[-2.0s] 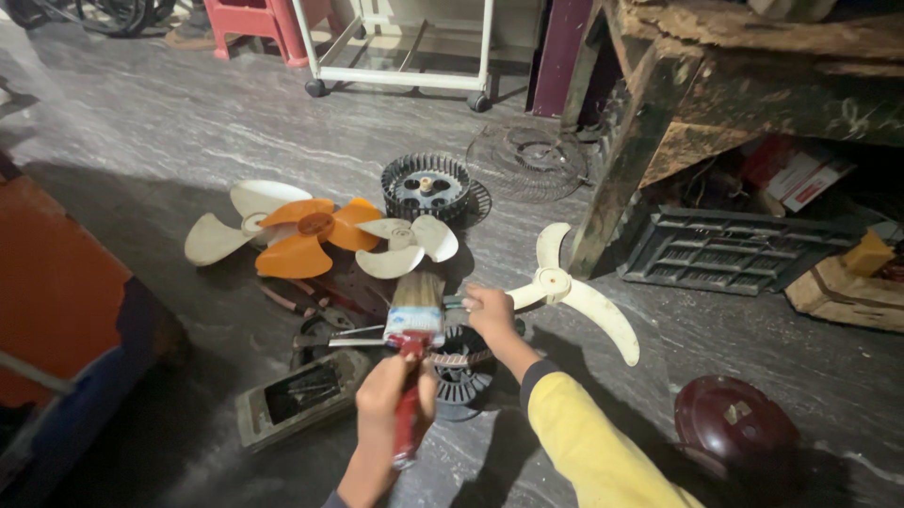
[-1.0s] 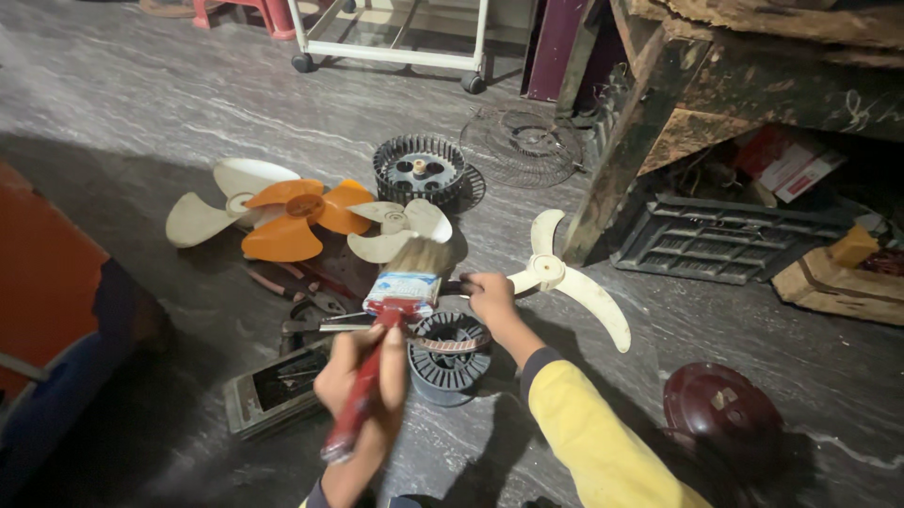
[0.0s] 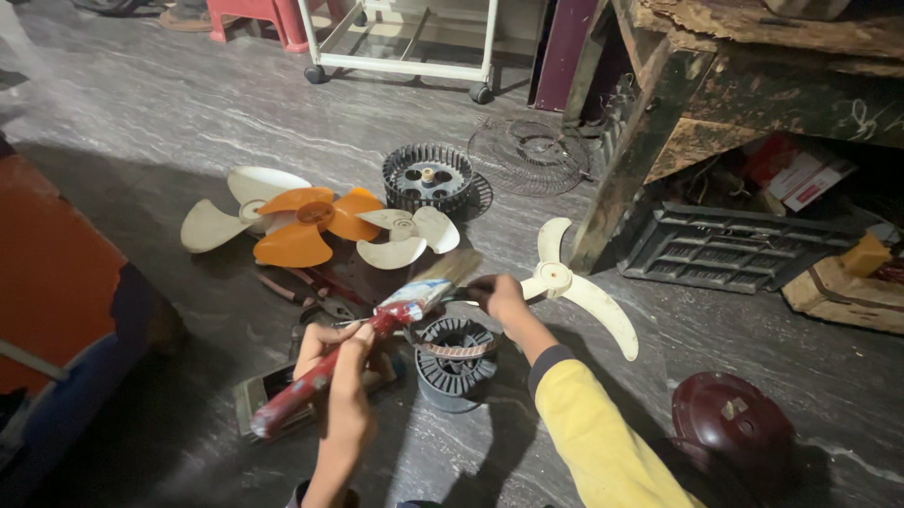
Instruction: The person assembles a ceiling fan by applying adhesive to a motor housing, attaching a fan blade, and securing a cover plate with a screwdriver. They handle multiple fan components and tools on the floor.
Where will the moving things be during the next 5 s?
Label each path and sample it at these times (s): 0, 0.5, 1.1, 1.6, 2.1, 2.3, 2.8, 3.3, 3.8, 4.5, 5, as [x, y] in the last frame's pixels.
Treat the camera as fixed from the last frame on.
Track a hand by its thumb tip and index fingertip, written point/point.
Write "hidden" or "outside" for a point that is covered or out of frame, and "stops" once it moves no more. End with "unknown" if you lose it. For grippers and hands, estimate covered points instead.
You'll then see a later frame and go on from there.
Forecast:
red-handled paintbrush: [376, 326] [388, 340] [388, 349] [438, 351] [430, 346] [415, 343] [440, 353] [435, 369] [430, 367] [417, 367] [433, 368]
metal ring with lugs: [449, 322] [454, 328] [465, 324] [470, 327] stops
left hand: [360, 332]/[355, 338] [379, 341]/[378, 350] [380, 352]/[375, 353] [452, 361]/[437, 361] [437, 349]/[429, 357] [417, 343]/[411, 350] [442, 355]/[433, 353] [431, 370]/[419, 375] [430, 371]/[418, 378] [420, 371]/[411, 368] [442, 383]/[430, 387]
right hand: [473, 295]/[470, 289] [480, 296]/[476, 290] [479, 295]/[478, 287] [492, 329]/[493, 280] [491, 338]/[520, 255] [486, 349]/[521, 257] [500, 341]/[492, 264] [505, 342]/[483, 283] [505, 334]/[491, 281] [490, 294]/[478, 275] [491, 275]/[488, 276]

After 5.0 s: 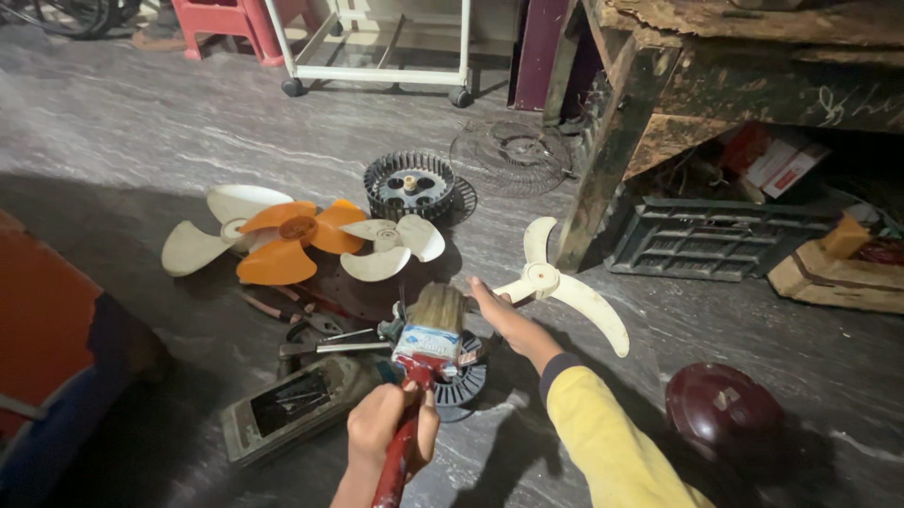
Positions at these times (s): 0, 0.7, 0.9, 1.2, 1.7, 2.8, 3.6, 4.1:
red-handled paintbrush: [417, 381] [459, 398] [474, 401] [489, 420] [428, 396] [407, 392] [447, 392] [450, 374]
metal ring with lugs: [460, 333] [478, 339] [467, 337] [454, 336] [463, 338] [458, 338] [468, 340] [474, 329]
left hand: [426, 396]/[415, 401] [473, 416]/[461, 409] [484, 442]/[477, 433] [489, 454]/[486, 454] [439, 406]/[429, 414] [426, 375]/[415, 381] [454, 389]/[443, 403] [463, 379]/[453, 384]
right hand: [475, 281]/[473, 281] [507, 277]/[476, 286] [510, 275]/[483, 283] [504, 276]/[479, 287] [478, 291]/[475, 295] [480, 306]/[478, 302] [490, 303]/[490, 300] [486, 302]/[485, 297]

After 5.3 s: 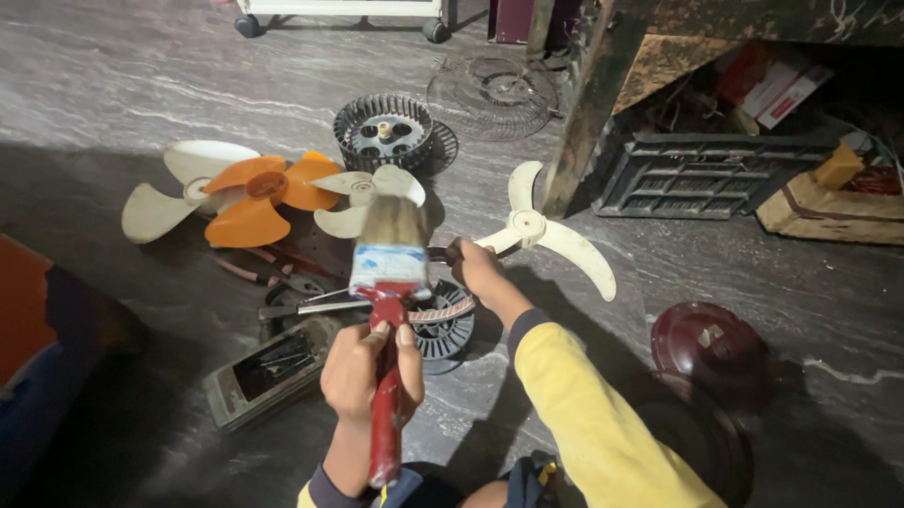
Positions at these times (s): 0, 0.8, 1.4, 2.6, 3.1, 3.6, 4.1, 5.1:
red-handled paintbrush: [388, 317] [348, 345] [365, 361] [408, 367] stops
metal ring with lugs: [435, 286] [419, 282] [423, 289] [422, 287] [424, 282] [458, 279] [532, 315] [525, 326]
maroon ridged fan motor cover: [684, 430] [684, 430] [684, 430] [684, 430] [684, 430] [684, 430] [684, 430] [654, 436]
left hand: [402, 328]/[387, 335] [336, 339]/[331, 349] [381, 352]/[366, 355] [362, 313]/[339, 288] [403, 253]/[392, 265] [479, 270]/[453, 256] [556, 336]/[546, 321] [605, 410]/[600, 394]
right hand: [457, 266]/[451, 252] [445, 257]/[446, 256] [449, 257]/[450, 257] [444, 252]/[444, 253] [441, 253]/[441, 254] [502, 272]/[494, 267] [595, 424]/[596, 403] [654, 384]/[676, 379]

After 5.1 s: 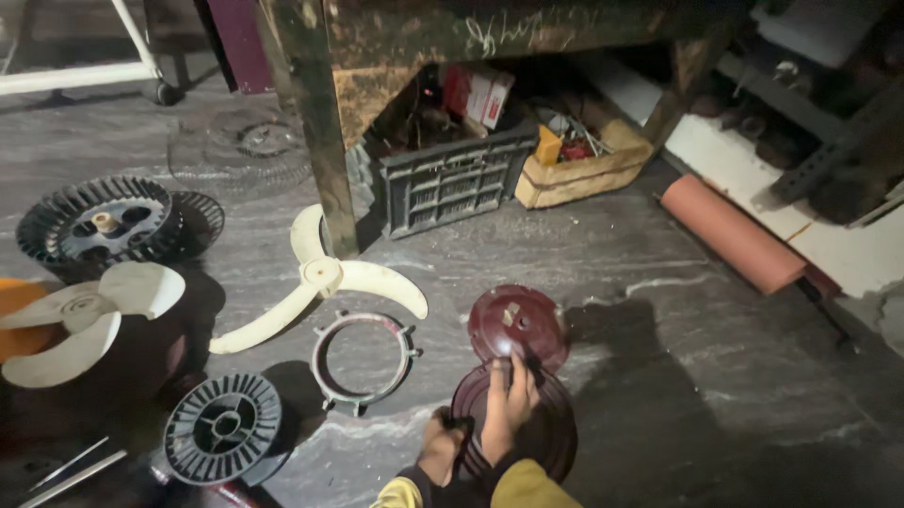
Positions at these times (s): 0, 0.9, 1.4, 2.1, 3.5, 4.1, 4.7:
metal ring with lugs: [362, 358] [362, 358] [362, 358] [362, 358] [343, 342] [332, 330] [149, 398]
maroon ridged fan motor cover: [514, 423] [321, 331] [167, 440] [216, 404] [220, 396] stops
left hand: [471, 415]/[461, 401] [239, 347]/[242, 345] [40, 496]/[51, 488] [99, 458]/[98, 453] [333, 344]/[353, 346] [318, 315]/[295, 309] [89, 434]/[50, 418]
right hand: [498, 369]/[515, 354] [399, 323]/[407, 303] [268, 396]/[280, 366] [292, 385]/[309, 370] [373, 304]/[377, 299] [372, 340]/[375, 331] [241, 432]/[217, 417]

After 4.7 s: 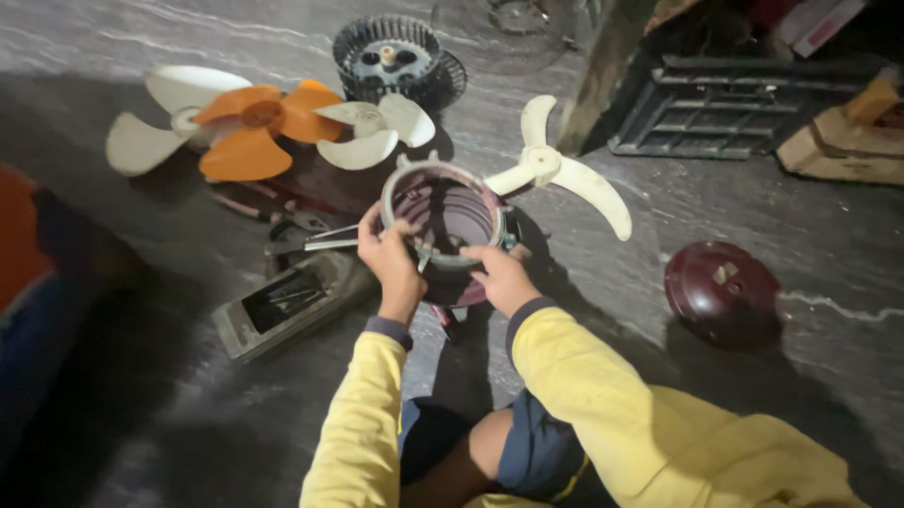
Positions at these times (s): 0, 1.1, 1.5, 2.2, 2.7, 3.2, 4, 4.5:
red-handled paintbrush: [445, 317] [445, 317] [445, 317] [445, 317] [445, 317] [445, 317] [445, 317] [413, 295]
metal ring with lugs: [444, 214] [449, 222] stops
left hand: [407, 222]/[385, 200] [407, 222]/[396, 219] [409, 209]/[402, 212] [412, 202]/[405, 207] [410, 199]/[405, 203] [409, 201]/[403, 205] [385, 209]/[377, 200] [404, 255]/[413, 265]
right hand: [475, 273]/[463, 253] [459, 263]/[499, 246] [456, 267]/[517, 263] [459, 260]/[516, 253] [457, 263]/[509, 260] [461, 260]/[495, 253] [464, 255]/[505, 239] [463, 264]/[464, 265]

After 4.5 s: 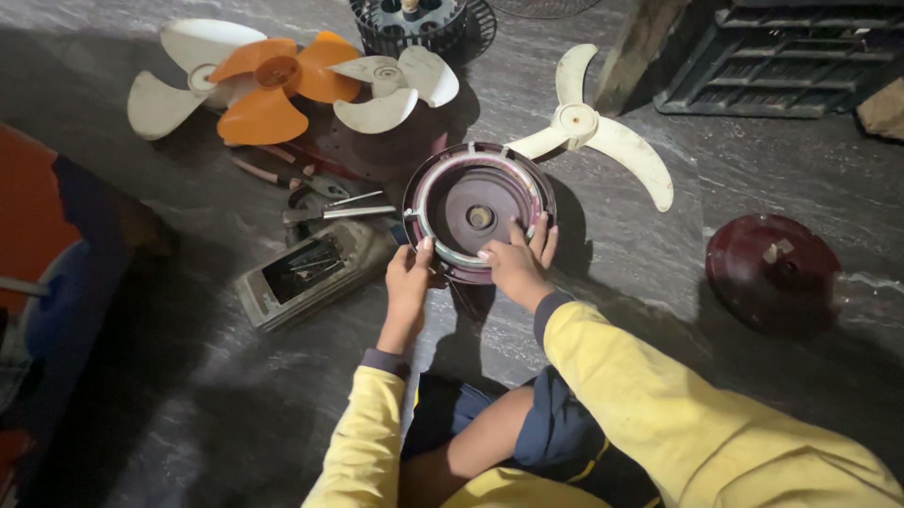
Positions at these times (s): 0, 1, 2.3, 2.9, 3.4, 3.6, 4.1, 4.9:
red-handled paintbrush: [435, 282] [351, 224] [342, 108] [422, 198] [380, 212] [384, 237] [422, 236] [420, 204]
left hand: [423, 246]/[433, 255] [370, 238]/[354, 197] [359, 178]/[334, 162] [408, 222]/[395, 196] [342, 252]/[352, 200] [327, 268]/[354, 220] [374, 296]/[376, 238] [379, 261]/[384, 207]
right hand: [486, 254]/[487, 254] [485, 256]/[487, 259] [487, 261]/[493, 239] [492, 257]/[503, 225] [496, 262]/[503, 252] [491, 265]/[497, 260] [500, 272]/[501, 251] [497, 275]/[498, 257]

